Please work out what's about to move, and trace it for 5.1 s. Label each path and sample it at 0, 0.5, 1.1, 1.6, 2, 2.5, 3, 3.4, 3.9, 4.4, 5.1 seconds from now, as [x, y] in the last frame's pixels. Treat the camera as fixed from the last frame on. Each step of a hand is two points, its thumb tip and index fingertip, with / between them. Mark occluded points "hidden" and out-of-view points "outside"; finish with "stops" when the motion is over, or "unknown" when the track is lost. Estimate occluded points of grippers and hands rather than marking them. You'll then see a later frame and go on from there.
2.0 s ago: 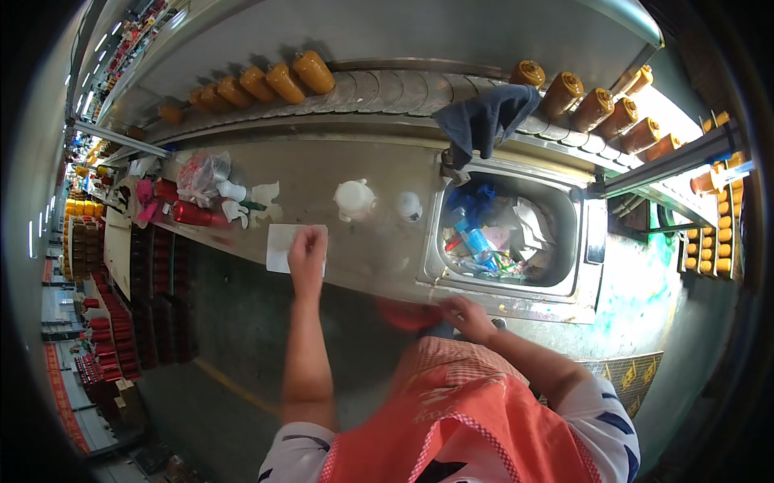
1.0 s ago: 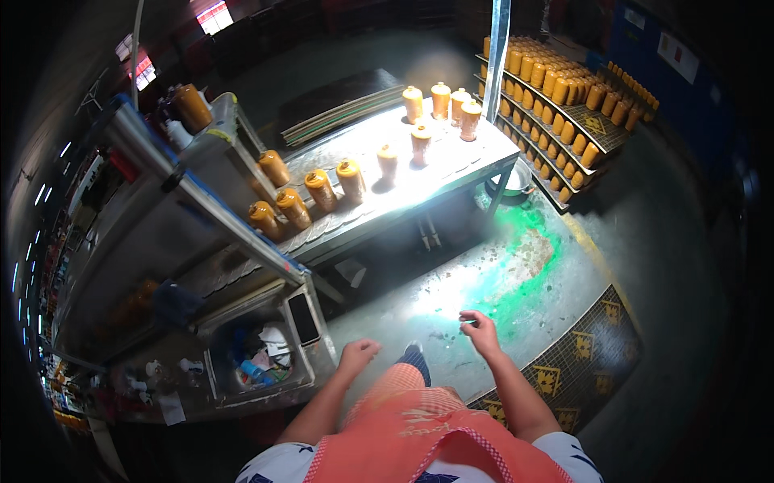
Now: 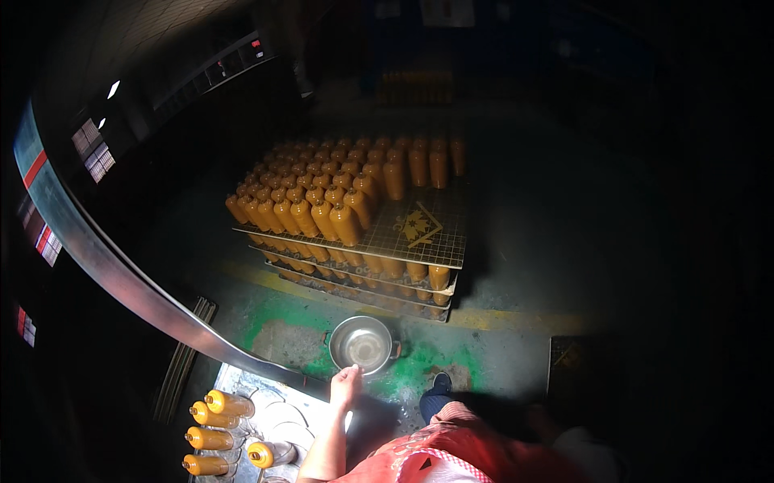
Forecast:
orange bottle: [365, 193] [365, 193] [414, 223] [411, 235] [357, 319] [307, 354] [303, 342] [307, 340] [330, 435] outside outside
orange bottle: [439, 167] [439, 167] [448, 167] [453, 187] [417, 234] [345, 288] [338, 283] [352, 284] [407, 343] [401, 414] outside
left hand: [356, 364]/[363, 370] [393, 217]/[388, 207] [416, 189]/[415, 173] [417, 202]/[412, 189] [340, 267]/[327, 270] [308, 330]/[317, 324] [302, 319]/[317, 309] [302, 320]/[318, 311] [319, 411]/[334, 392] outside outside
right hand: [522, 417]/[523, 414] [444, 207]/[446, 193] [444, 179]/[443, 168] [460, 185]/[461, 175] [433, 215]/[429, 211] [349, 270]/[338, 281] [336, 274]/[326, 283] [349, 262]/[334, 272] [396, 336]/[392, 334] [377, 402]/[370, 416] outside

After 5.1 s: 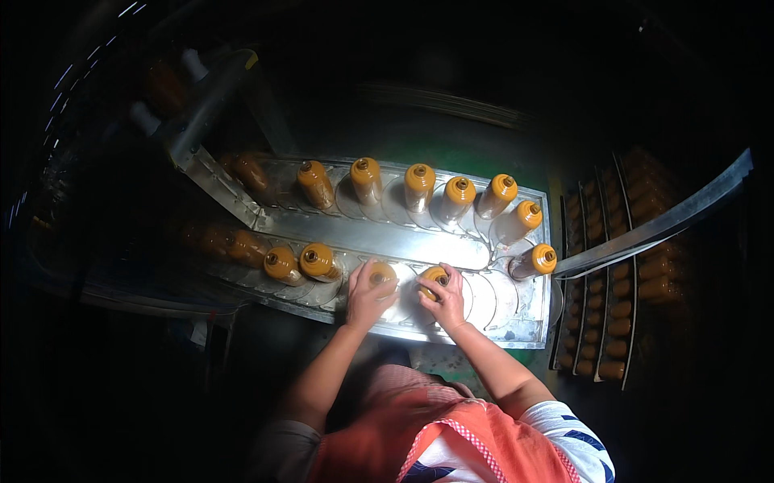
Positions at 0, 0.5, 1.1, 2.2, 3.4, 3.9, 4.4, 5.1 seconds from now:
orange bottle: [380, 278] [354, 253] [354, 253] hidden hidden hidden hidden hidden
orange bottle: [434, 284] [412, 270] [412, 270] hidden hidden hidden hidden hidden
orange bottle: hidden hidden hidden [683, 323] [640, 341] [621, 287] [601, 267] [529, 363]
orange bottle: [682, 357] [682, 357] [682, 357] [682, 357] [656, 352] [625, 283] [624, 268] [600, 289]
left hand: [391, 293]/[393, 278] [348, 266]/[336, 250] [479, 298]/[481, 290] [674, 333]/[682, 329] [631, 336]/[633, 316] [610, 275]/[614, 275] [590, 260]/[604, 264] [519, 342]/[521, 323]
right hand: [420, 296]/[419, 280] [467, 314]/[469, 299] [584, 409]/[592, 400] [674, 362]/[682, 358] [664, 360]/[666, 355] [625, 285]/[617, 279] [617, 269]/[611, 263] [595, 285]/[586, 275]

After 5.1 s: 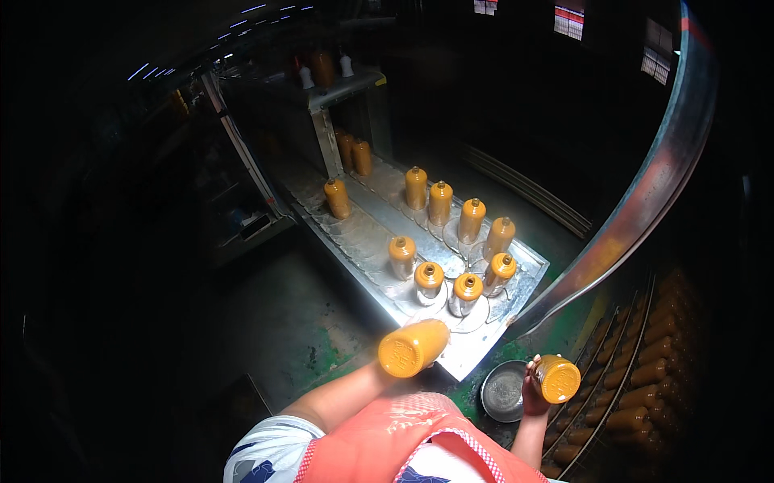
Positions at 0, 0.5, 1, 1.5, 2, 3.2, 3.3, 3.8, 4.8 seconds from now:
orange bottle: [414, 348] [274, 325] [304, 214] [359, 215] [376, 244] hidden hidden hidden hidden
orange bottle: [555, 378] [386, 261] [387, 234] [401, 258] [433, 293] hidden hidden hidden hidden
orange bottle: [632, 436] [632, 436] [632, 436] [632, 436] [632, 436] [627, 447] [627, 447] [629, 452] [561, 409]
orange bottle: [645, 466] [645, 466] [645, 466] [645, 466] [645, 466] [645, 466] [645, 466] [642, 471] [600, 459]
left hand: [422, 327]/[442, 326] [272, 316]/[284, 305] [295, 209]/[298, 202] [364, 234]/[372, 225] [387, 319]/[394, 321] [616, 458]/[627, 458] [616, 459]/[627, 458] [616, 464]/[630, 462] [574, 396]/[580, 403]
right hand: [554, 374]/[552, 357] [417, 239]/[410, 235] [383, 252]/[384, 238] [394, 272]/[403, 256] [413, 436]/[428, 434] outside outside [626, 475]/[642, 464] [600, 469]/[600, 453]

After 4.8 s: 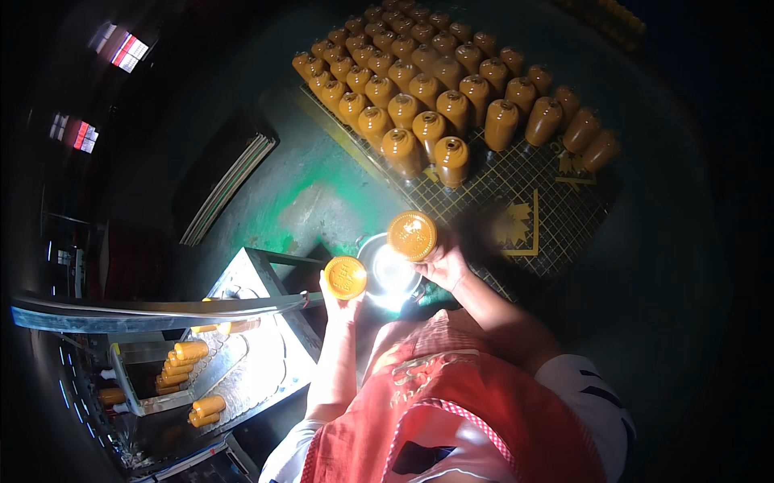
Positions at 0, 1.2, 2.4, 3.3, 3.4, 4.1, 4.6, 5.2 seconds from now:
orange bottle: [345, 278] [300, 371] [183, 346] hidden hidden hidden hidden hidden
orange bottle: [414, 237] [447, 344] [238, 355] hidden hidden hidden hidden hidden
orange bottle: [543, 121] [543, 121] [543, 121] [543, 121] [543, 121] [549, 117] [537, 145] [395, 282]
orange bottle: [599, 150] [599, 150] [599, 150] [599, 150] [599, 150] [599, 150] [607, 159] [494, 245]
left hand: [325, 271]/[337, 261] [299, 343]/[315, 332] [203, 323]/[195, 318] [385, 305]/[388, 288] [409, 292]/[413, 271] [548, 141]/[562, 124] [536, 162]/[544, 144] [357, 279]/[359, 263]
right hand: [440, 225]/[412, 229] [444, 326]/[427, 319] [259, 363]/[246, 357] [485, 337]/[485, 329] [495, 334]/[495, 326] [582, 206]/[598, 191] [601, 160]/[610, 148] [531, 244]/[513, 232]

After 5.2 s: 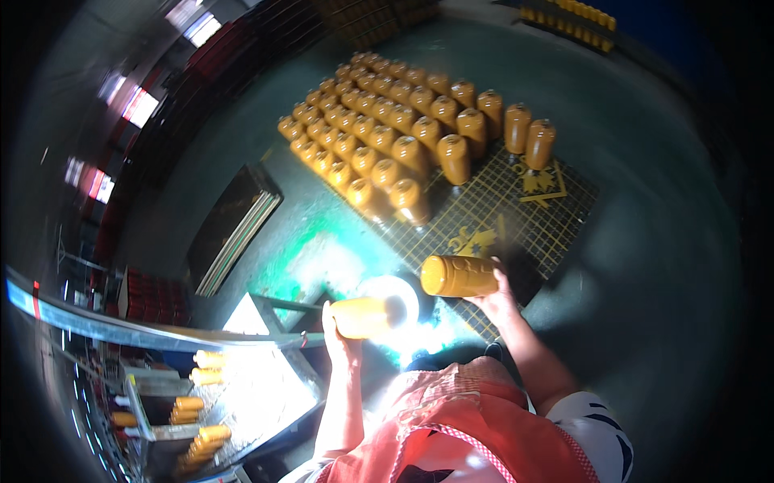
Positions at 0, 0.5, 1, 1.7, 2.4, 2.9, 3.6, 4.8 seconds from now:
orange bottle: [366, 318] [298, 306] [280, 316] [228, 411] [199, 373] [175, 404] hidden hidden
orange bottle: [461, 275] [357, 283] [337, 297] [367, 365] [206, 371] [181, 396] hidden hidden
orange bottle: [410, 200] [410, 200] [410, 200] [410, 200] [410, 200] [410, 200] [410, 200] [376, 245]
orange bottle: [539, 144] [539, 144] hidden hidden hidden hidden hidden [563, 165]
left hand: [327, 315]/[335, 302] [304, 310]/[318, 300] [296, 315]/[304, 306] [211, 410]/[214, 402] [212, 365]/[205, 359] [183, 399]/[181, 395] [269, 452]/[283, 456] [377, 255]/[378, 231]
right hand: [497, 270]/[482, 261] [363, 278]/[343, 282] [340, 290]/[321, 295] [365, 341]/[350, 354] [210, 362]/[201, 354] [190, 390]/[185, 385] [273, 450]/[264, 438] [539, 147]/[552, 122]

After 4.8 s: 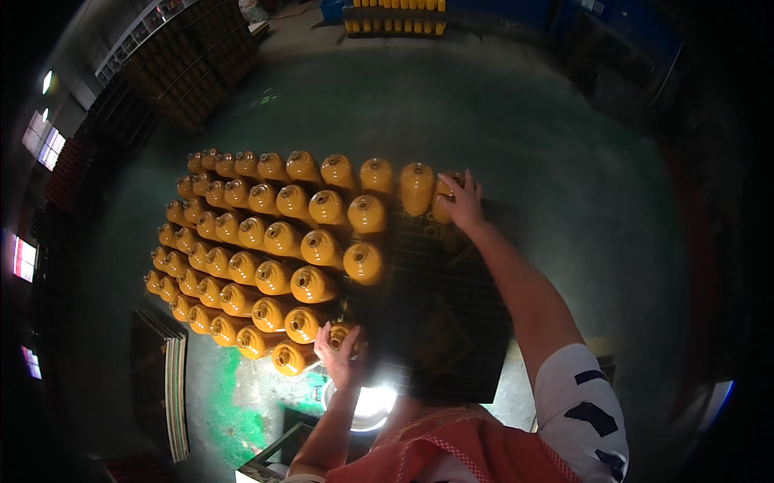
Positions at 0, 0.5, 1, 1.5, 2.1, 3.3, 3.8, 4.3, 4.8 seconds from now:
orange bottle: [343, 339] [369, 375] [328, 454] [303, 452] outside outside outside outside outside
orange bottle: [447, 197] [459, 237] [352, 375] [344, 398] [399, 419] outside outside outside outside
left hand: [364, 347]/[357, 330] [376, 385]/[355, 374] [318, 473]/[320, 462] [299, 459]/[306, 448] outside outside outside outside outside
right hand: [439, 201]/[442, 176] [477, 237]/[484, 221] [391, 377]/[369, 392] [338, 432]/[319, 448] [393, 461]/[372, 470] unknown

